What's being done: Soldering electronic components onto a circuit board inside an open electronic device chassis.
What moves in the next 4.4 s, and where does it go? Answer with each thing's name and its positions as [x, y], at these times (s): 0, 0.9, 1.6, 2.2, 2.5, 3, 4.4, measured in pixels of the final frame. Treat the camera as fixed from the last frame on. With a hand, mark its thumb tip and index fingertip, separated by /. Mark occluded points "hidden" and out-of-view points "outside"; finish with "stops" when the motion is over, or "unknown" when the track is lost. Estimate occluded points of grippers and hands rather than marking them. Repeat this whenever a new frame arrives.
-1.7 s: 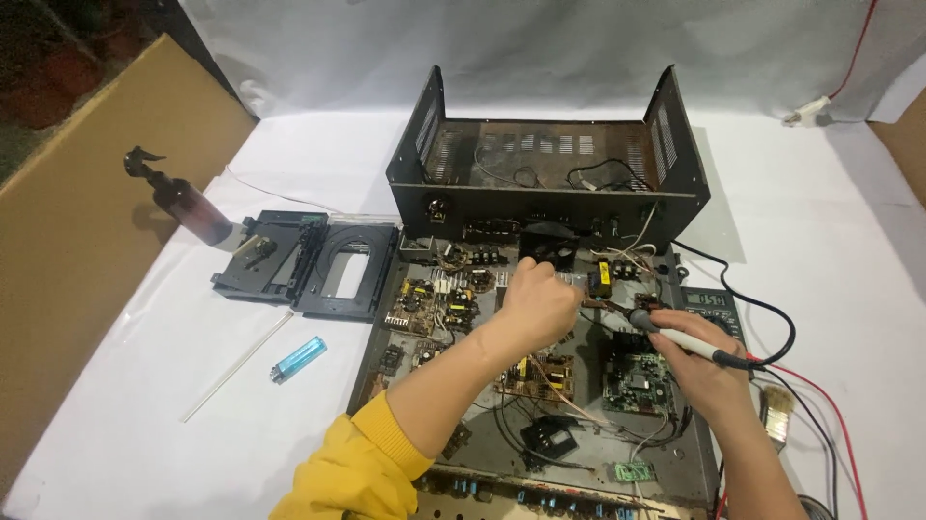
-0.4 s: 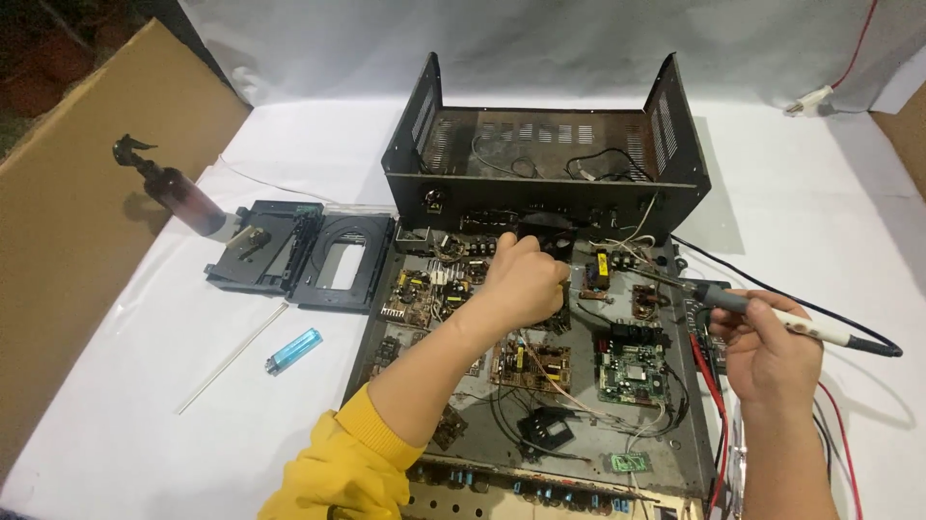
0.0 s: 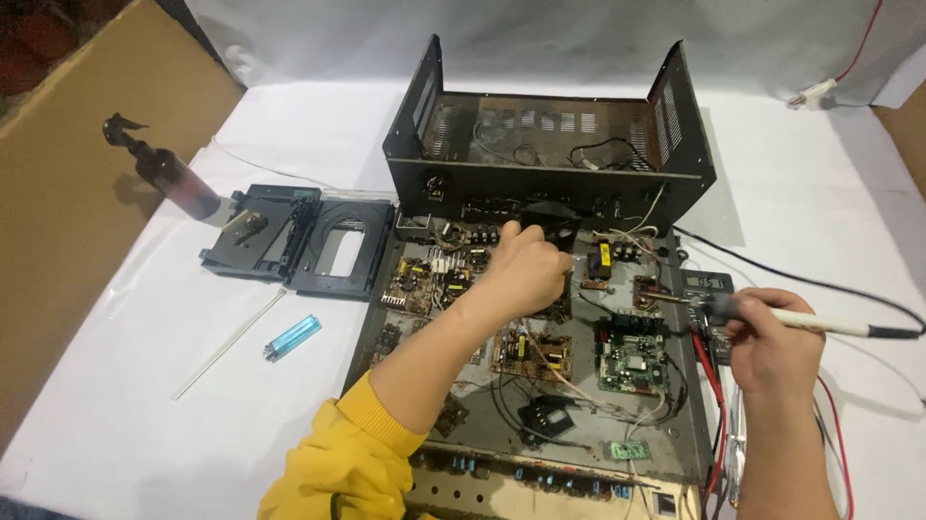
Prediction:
white and grey soldering iron: [752, 312] [666, 281] [659, 289] [780, 278] [712, 286] [743, 285] [748, 296]
yellow solder wire spool: hidden hidden hidden [606, 274] [635, 300] [637, 316] [517, 273]
left hand: [540, 270]/[547, 284] [546, 281]/[552, 292] [560, 276]/[562, 284] [610, 259]/[615, 255] [638, 286]/[644, 277] [643, 302]/[644, 296] [525, 258]/[518, 270]
right hand: [738, 299]/[750, 300] [648, 284]/[655, 277] [641, 285]/[641, 274] [732, 264]/[745, 246] [670, 290]/[664, 257] [698, 276]/[729, 281] [813, 247]/[728, 272]

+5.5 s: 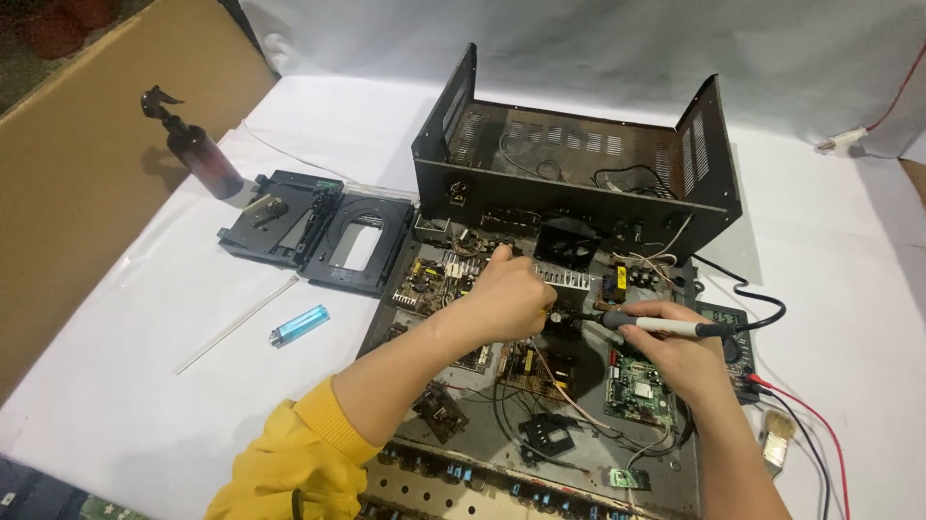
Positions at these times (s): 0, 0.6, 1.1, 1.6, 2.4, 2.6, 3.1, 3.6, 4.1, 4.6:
white and grey soldering iron: [645, 324] [643, 324] [704, 326] [720, 329] [724, 330] [680, 327] [647, 322] [644, 323] [637, 325] [634, 324]
yellow solder wire spool: hidden hidden [595, 325] [603, 350] [522, 316] [516, 320] [523, 316] [530, 311] [537, 307] [538, 309]
left hand: [535, 313]/[538, 309] [533, 310]/[535, 307] [603, 315]/[607, 305] [612, 339]/[619, 330] [519, 294]/[516, 306] [518, 298]/[514, 302] [524, 303]/[524, 303] [528, 305]/[531, 301] [533, 313]/[535, 306] [530, 310]/[524, 316]
right hand: [624, 325]/[626, 308] [628, 327]/[632, 314] [660, 322]/[655, 297] [677, 325]/[690, 338] [698, 302]/[681, 304] [650, 311]/[648, 310] [625, 320]/[630, 308] [626, 322]/[629, 309] [620, 323]/[621, 308] [616, 326]/[615, 314]

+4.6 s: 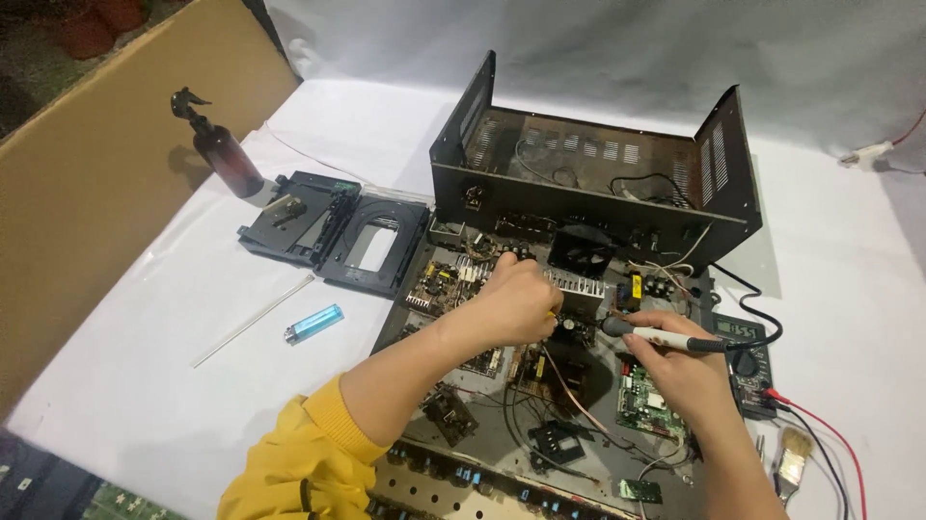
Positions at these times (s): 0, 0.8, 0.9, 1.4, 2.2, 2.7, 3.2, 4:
white and grey soldering iron: [647, 334] [651, 335] [649, 335] [641, 337] [659, 335] [664, 345] [650, 350] [646, 349]
yellow solder wire spool: [550, 315] [545, 308] [544, 310] [544, 310] [532, 305] [534, 323] [530, 350] [531, 353]
left hand: [542, 316]/[535, 322] [537, 315]/[534, 311] [536, 314]/[533, 311] [535, 315]/[535, 313] [528, 309]/[528, 308] [536, 325]/[534, 329] [533, 337]/[520, 337] [539, 339]/[523, 341]
right hand: [628, 335]/[628, 322] [631, 333]/[634, 321] [630, 333]/[633, 320] [624, 337]/[621, 319] [635, 340]/[641, 322] [645, 348]/[647, 336] [629, 353]/[632, 343] [628, 353]/[627, 342]

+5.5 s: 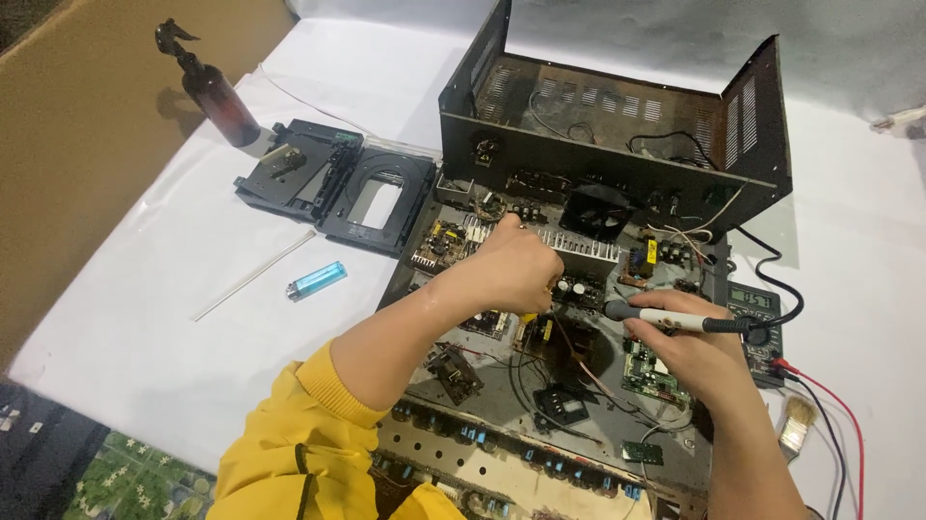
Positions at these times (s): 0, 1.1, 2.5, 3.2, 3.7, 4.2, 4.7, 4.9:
white and grey soldering iron: [651, 316] [646, 318] [705, 287] [729, 303] [719, 288] [668, 236] [624, 261] [617, 262]
yellow solder wire spool: [531, 313] [530, 314] [589, 272] [614, 339] [545, 321] [492, 271] [500, 273] [508, 274]
left hand: [541, 294]/[530, 295] [543, 294]/[527, 299] [590, 257]/[601, 246] [619, 320]/[622, 318] [551, 304]/[556, 303] [497, 257]/[493, 265] [504, 274]/[502, 275] [504, 278]/[505, 276]
right hand: [630, 319]/[627, 298] [625, 322]/[621, 301] [673, 265]/[670, 241] [687, 276]/[701, 292] [683, 266]/[683, 277] [650, 209]/[627, 231] [596, 241]/[593, 259] [590, 242]/[591, 259]

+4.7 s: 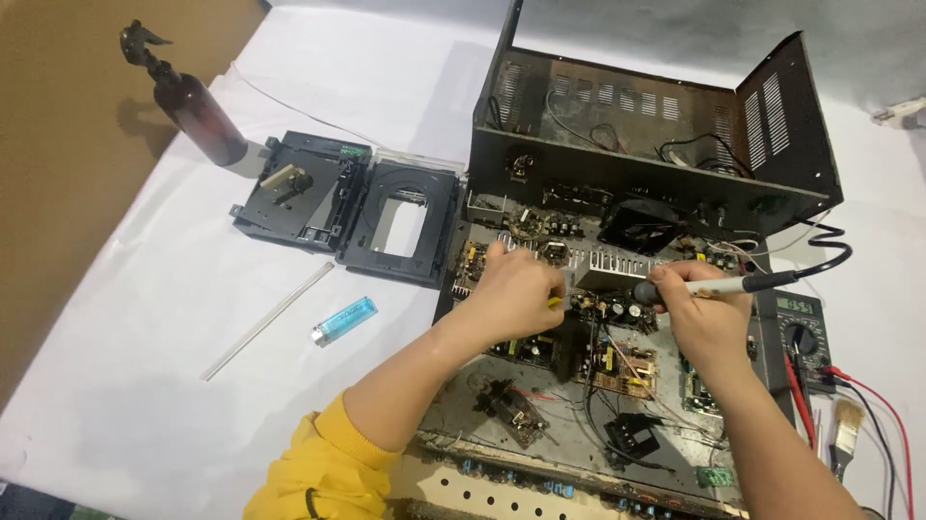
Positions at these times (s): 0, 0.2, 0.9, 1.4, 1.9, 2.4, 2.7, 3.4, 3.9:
white and grey soldering iron: [690, 287] [679, 287] [670, 287] [643, 256] [645, 247] [643, 241] [651, 250] [676, 261] [659, 267]
yellow solder wire spool: [554, 303] [563, 304] hidden hidden hidden hidden hidden [531, 300] [527, 302]
left hand: [560, 306]/[556, 305] [560, 310]/[558, 306] [560, 314]/[558, 305] [556, 319]/[555, 311] [558, 292]/[560, 302] [589, 283]/[590, 306] [572, 288]/[575, 295] [532, 299]/[532, 292] [532, 302]/[532, 297]
right hand: [658, 267]/[652, 285] [648, 267]/[647, 282] [637, 297]/[638, 289] [606, 279]/[623, 276] [620, 257]/[626, 266] [621, 254]/[625, 268] [620, 265]/[625, 263] [647, 272]/[644, 266] [626, 274]/[628, 271]

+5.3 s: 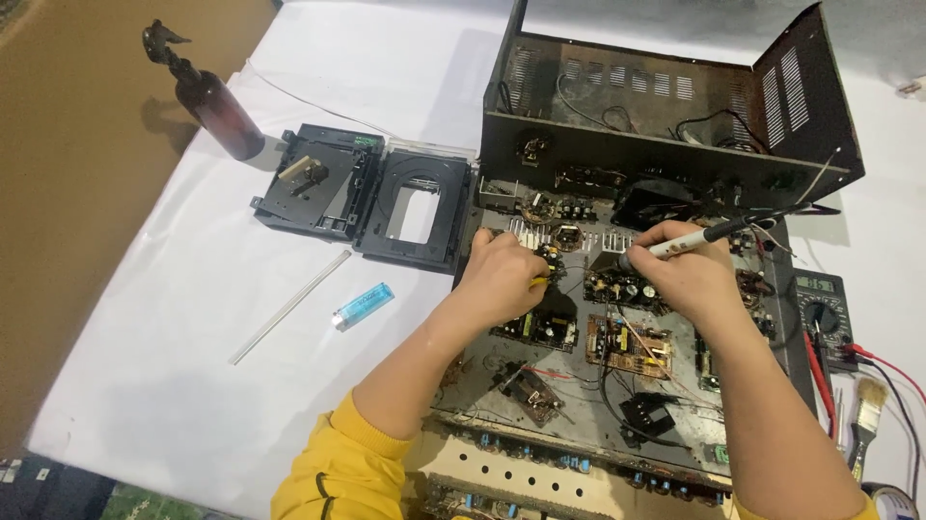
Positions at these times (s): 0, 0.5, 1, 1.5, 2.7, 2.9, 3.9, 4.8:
white and grey soldering iron: [661, 251] [658, 250] [684, 250] [647, 260] [704, 246] [683, 249] [663, 259] [654, 262]
yellow solder wire spool: [538, 283] [534, 281] [550, 267] [569, 294] [526, 307] [527, 313] hidden hidden
left hand: [538, 283]/[539, 278] [536, 283]/[538, 276] [552, 252]/[560, 239] [575, 280]/[582, 267] [537, 290]/[532, 293] [536, 298]/[536, 295] [532, 283]/[532, 278] [532, 281]/[534, 279]
right hand: [631, 256]/[632, 250] [623, 255]/[631, 255] [665, 228]/[647, 229] [600, 253]/[607, 261] [677, 224]/[665, 244] [648, 238]/[651, 255] [629, 251]/[637, 264] [620, 260]/[627, 266]

